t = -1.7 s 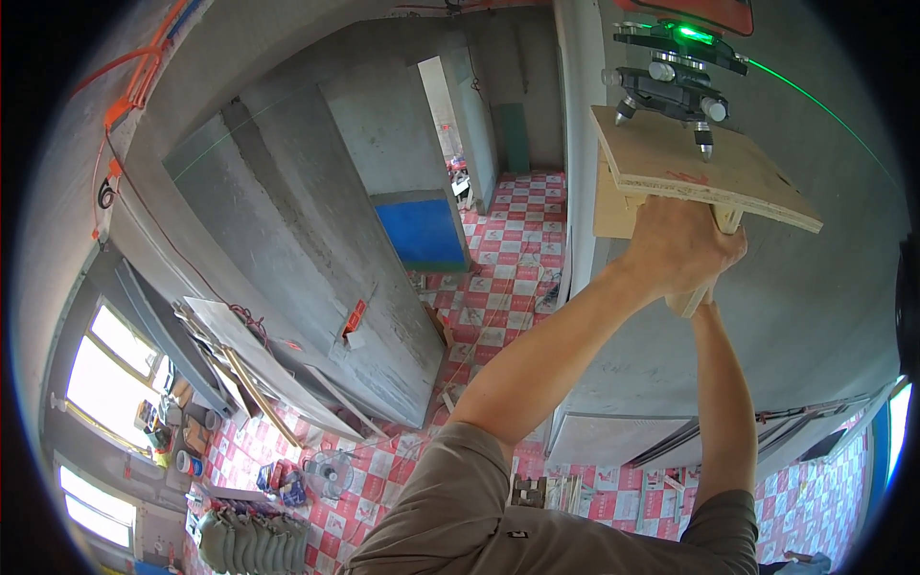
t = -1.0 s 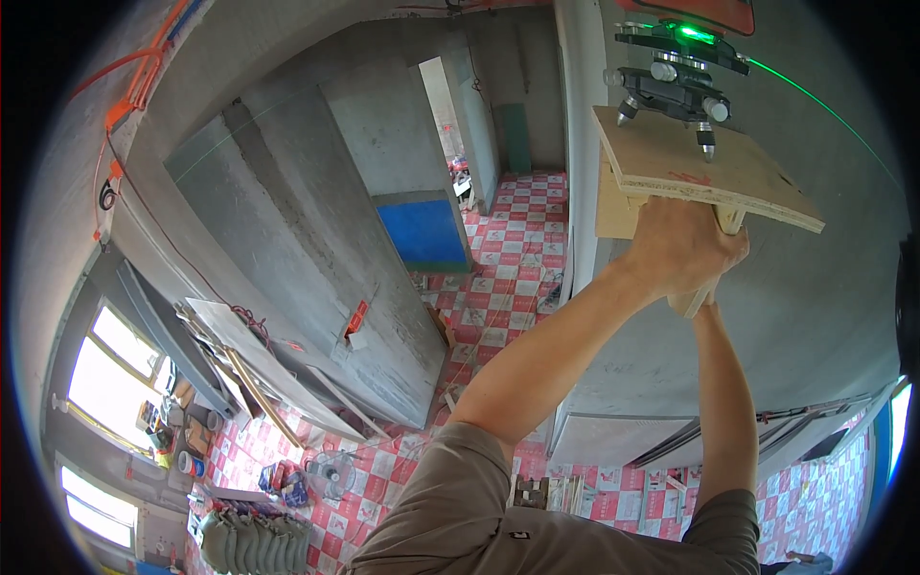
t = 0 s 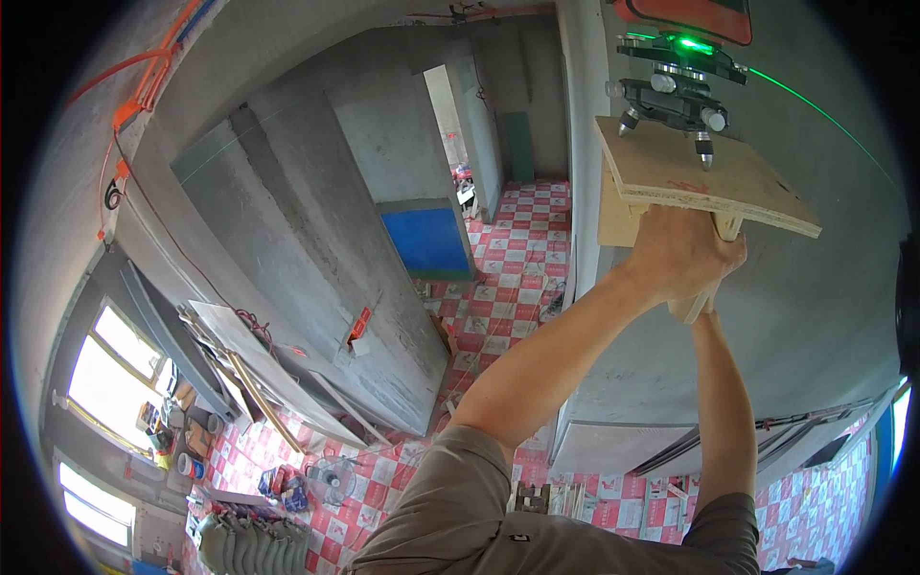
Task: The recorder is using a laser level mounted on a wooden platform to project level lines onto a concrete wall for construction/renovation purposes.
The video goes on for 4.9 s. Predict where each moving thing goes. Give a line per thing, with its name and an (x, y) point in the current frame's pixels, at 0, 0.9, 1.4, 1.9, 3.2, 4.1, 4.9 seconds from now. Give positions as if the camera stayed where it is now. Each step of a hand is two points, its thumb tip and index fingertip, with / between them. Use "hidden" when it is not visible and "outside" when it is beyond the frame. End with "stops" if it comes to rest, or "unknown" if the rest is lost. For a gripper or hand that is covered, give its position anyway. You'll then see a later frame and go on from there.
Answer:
red laser level on mini tripod: (684, 52) (685, 55) (692, 55) (653, 106) (673, 77) (677, 86) (671, 84)
left hand: (736, 243)/(729, 214) (737, 246)/(728, 216) (738, 248)/(728, 217) (726, 225)/(706, 189) (730, 232)/(711, 215) (734, 227)/(702, 193) (733, 226)/(697, 194)
right hand: (672, 250)/(710, 217) (665, 265)/(704, 234) (586, 440)/(597, 419) (608, 537)/(614, 529) (617, 518)/(623, 516) stops

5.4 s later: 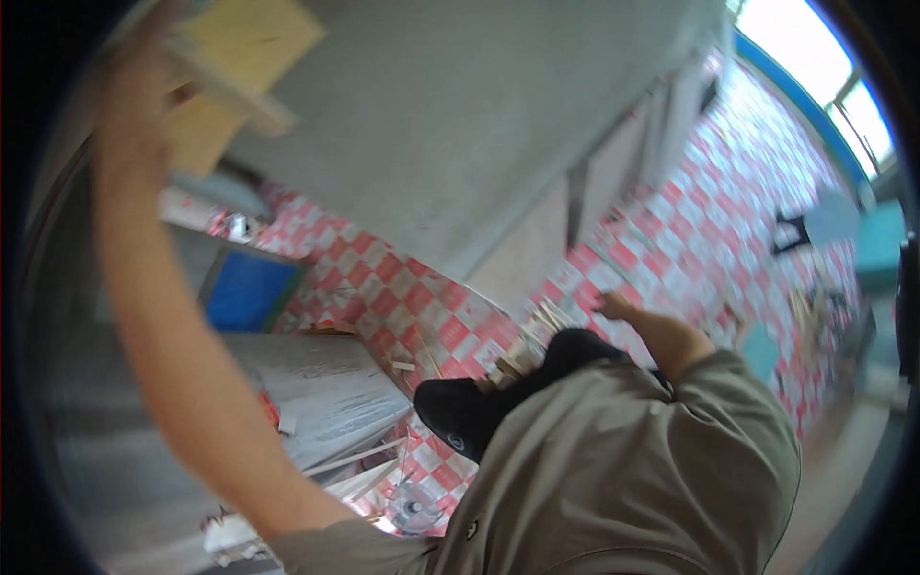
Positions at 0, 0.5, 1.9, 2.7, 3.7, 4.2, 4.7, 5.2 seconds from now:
plywood bracket platform: (223, 72) hidden (184, 25) (172, 38) (199, 27) (187, 45) stops
right hand: (586, 312)/(594, 302) (620, 328)/(628, 319) (579, 311)/(586, 302) (568, 260)/(565, 256) (496, 239)/(482, 220) (478, 326)/(475, 317) (484, 327)/(482, 319) (482, 329)/(481, 322)

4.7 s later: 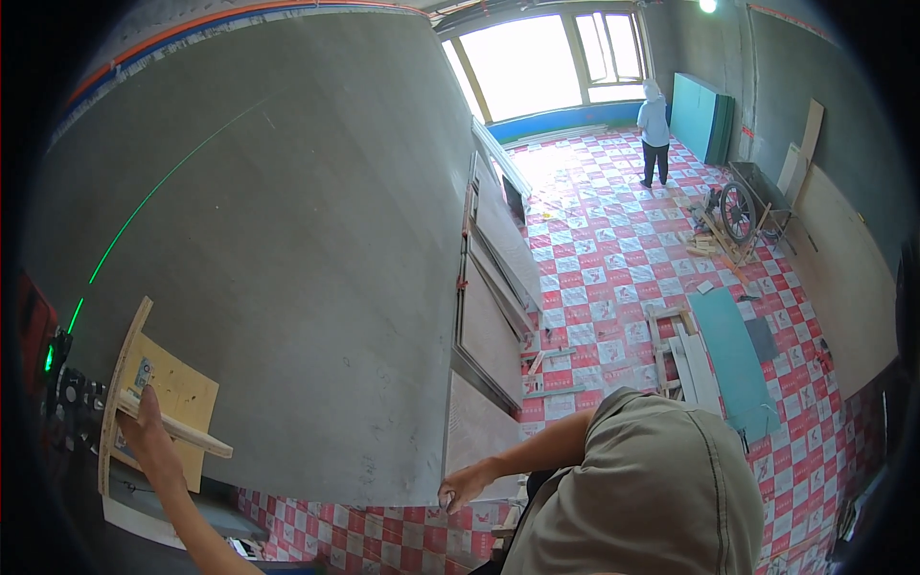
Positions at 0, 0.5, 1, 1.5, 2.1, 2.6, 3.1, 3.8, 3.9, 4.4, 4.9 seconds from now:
right hand: (451, 514)/(450, 510) (453, 517)/(452, 513) (456, 519)/(459, 516) (460, 521)/(465, 517) (455, 519)/(452, 514) (266, 409)/(236, 350) (224, 416)/(182, 359) (221, 420)/(176, 367) (220, 424)/(175, 367) (219, 430)/(174, 368) (218, 435)/(174, 367)

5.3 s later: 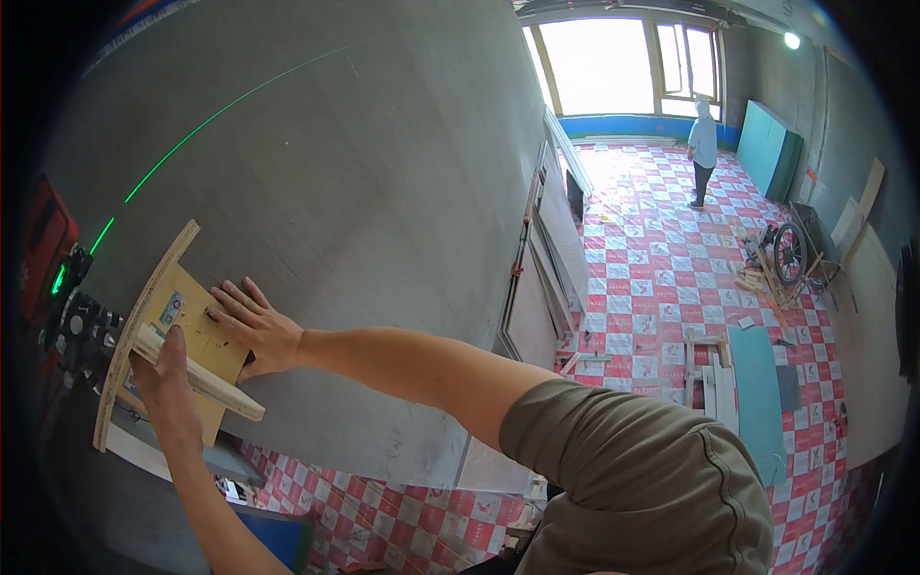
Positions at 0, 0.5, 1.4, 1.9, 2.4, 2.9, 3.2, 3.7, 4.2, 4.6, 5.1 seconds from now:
red laser level on mini tripod: (59, 285) (58, 285) (58, 284) (57, 284) (57, 285) (63, 288) (64, 292) (72, 289) (91, 315) (92, 320) (72, 280)
left hand: (169, 328)/(147, 323) (170, 328)/(149, 321) (172, 327)/(152, 320) (172, 327)/(152, 322) (174, 327)/(153, 320) (171, 326)/(150, 321) (173, 324)/(155, 319) (170, 323)/(152, 318) (168, 321)/(148, 318) (167, 323)/(152, 317) (180, 320)/(168, 311)

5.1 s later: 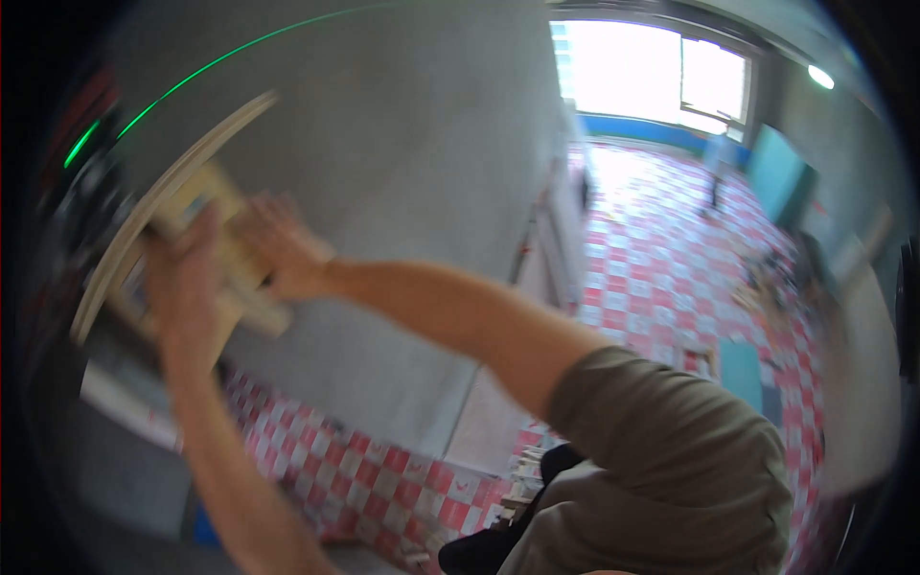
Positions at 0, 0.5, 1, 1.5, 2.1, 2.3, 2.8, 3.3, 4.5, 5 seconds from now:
plywood bracket platform: (180, 230) (198, 218) (155, 254) (182, 253) (196, 257) stops
red laser level on mini tripod: (86, 158) (102, 168) hidden (81, 202) (93, 194) (96, 199) (84, 206) (81, 200) (90, 196) (89, 196)
left hand: (207, 209)/(189, 207) (222, 211)/(203, 227) (199, 219)/(186, 209) (216, 233)/(194, 223) (227, 226)/(201, 222) (228, 223)/(202, 215) (225, 227)/(200, 226) (221, 232)/(201, 226) (228, 229)/(203, 221) (222, 230)/(207, 215)
right hand: (259, 300)/(233, 221) (262, 266)/(244, 216) (246, 302)/(229, 221) (253, 305)/(238, 236) (255, 301)/(243, 242) stops

